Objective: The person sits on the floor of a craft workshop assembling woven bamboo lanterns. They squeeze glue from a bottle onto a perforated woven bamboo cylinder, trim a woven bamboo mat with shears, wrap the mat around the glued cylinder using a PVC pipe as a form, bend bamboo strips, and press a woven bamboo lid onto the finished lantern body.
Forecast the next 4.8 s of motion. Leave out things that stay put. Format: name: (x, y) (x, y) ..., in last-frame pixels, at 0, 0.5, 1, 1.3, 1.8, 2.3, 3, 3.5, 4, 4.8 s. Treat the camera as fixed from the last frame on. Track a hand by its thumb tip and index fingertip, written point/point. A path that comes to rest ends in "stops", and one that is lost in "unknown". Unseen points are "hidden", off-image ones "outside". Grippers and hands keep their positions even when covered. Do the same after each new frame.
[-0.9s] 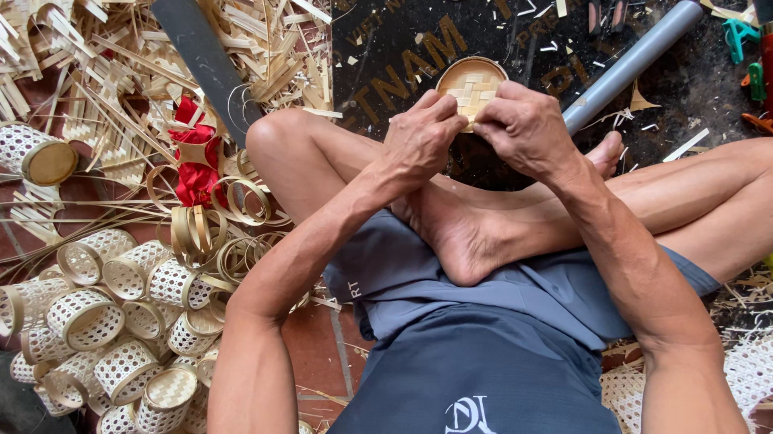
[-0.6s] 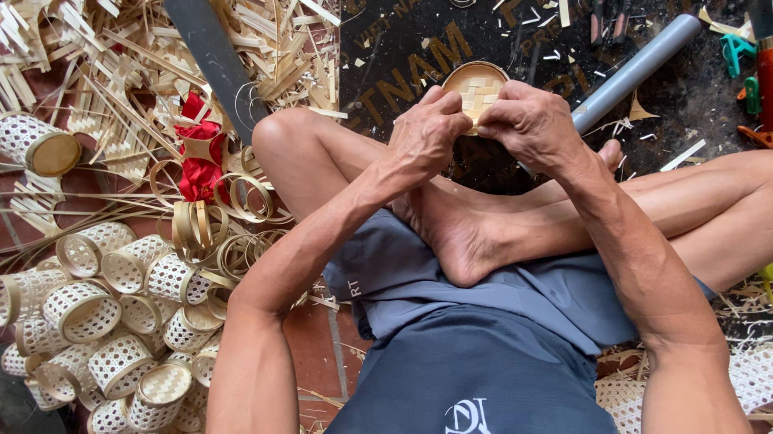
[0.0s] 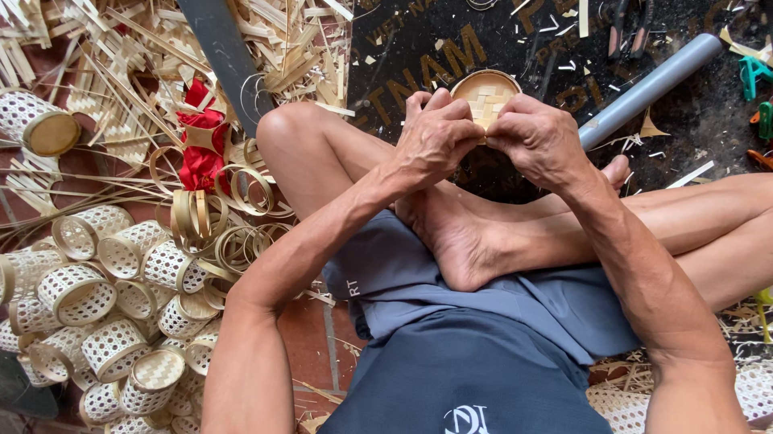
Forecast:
round woven bamboo lid: (486, 105) (490, 112) (482, 100) (483, 129) (473, 139) (475, 147) (465, 153) (464, 152) (467, 153) (470, 155)
left hand: (477, 141)/(481, 137) (477, 148)/(481, 148) (486, 142)/(484, 118) (474, 127)/(476, 110) (461, 117)/(461, 102) (462, 125)/(474, 112) (455, 134)/(469, 124) (452, 134)/(458, 123) (455, 144)/(467, 124) (452, 140)/(469, 126)
right hand: (488, 141)/(489, 131) (497, 145)/(493, 141) (503, 128)/(515, 118) (504, 99)/(502, 84) (488, 104)/(486, 92) (490, 116)/(485, 109) (469, 131)/(475, 125) (474, 134)/(474, 127) (476, 134)/(478, 126) (485, 139)/(478, 130)

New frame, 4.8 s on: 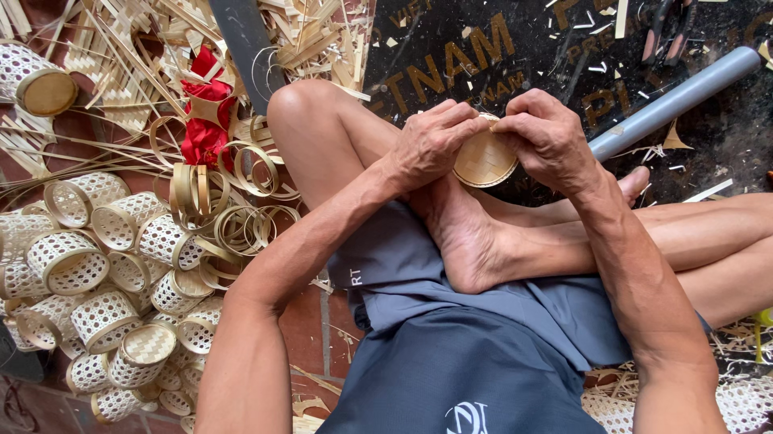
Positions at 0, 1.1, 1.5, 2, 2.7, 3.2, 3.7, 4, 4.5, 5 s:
left hand: (469, 134)/(488, 121) (473, 134)/(490, 124) (473, 131)/(490, 123) (475, 132)/(489, 123) (474, 133)/(492, 119) (478, 132)/(493, 118) (474, 140)/(504, 124) (470, 145)/(500, 128) (472, 139)/(498, 125) (475, 136)/(491, 126)
right hand: (502, 136)/(497, 125) (506, 138)/(502, 125) (508, 138)/(502, 126) (497, 133)/(501, 125) (502, 124)/(508, 114) (511, 121)/(508, 114) (517, 132)/(510, 126) (512, 136)/(505, 130) (509, 137)/(510, 120) (499, 135)/(503, 123)

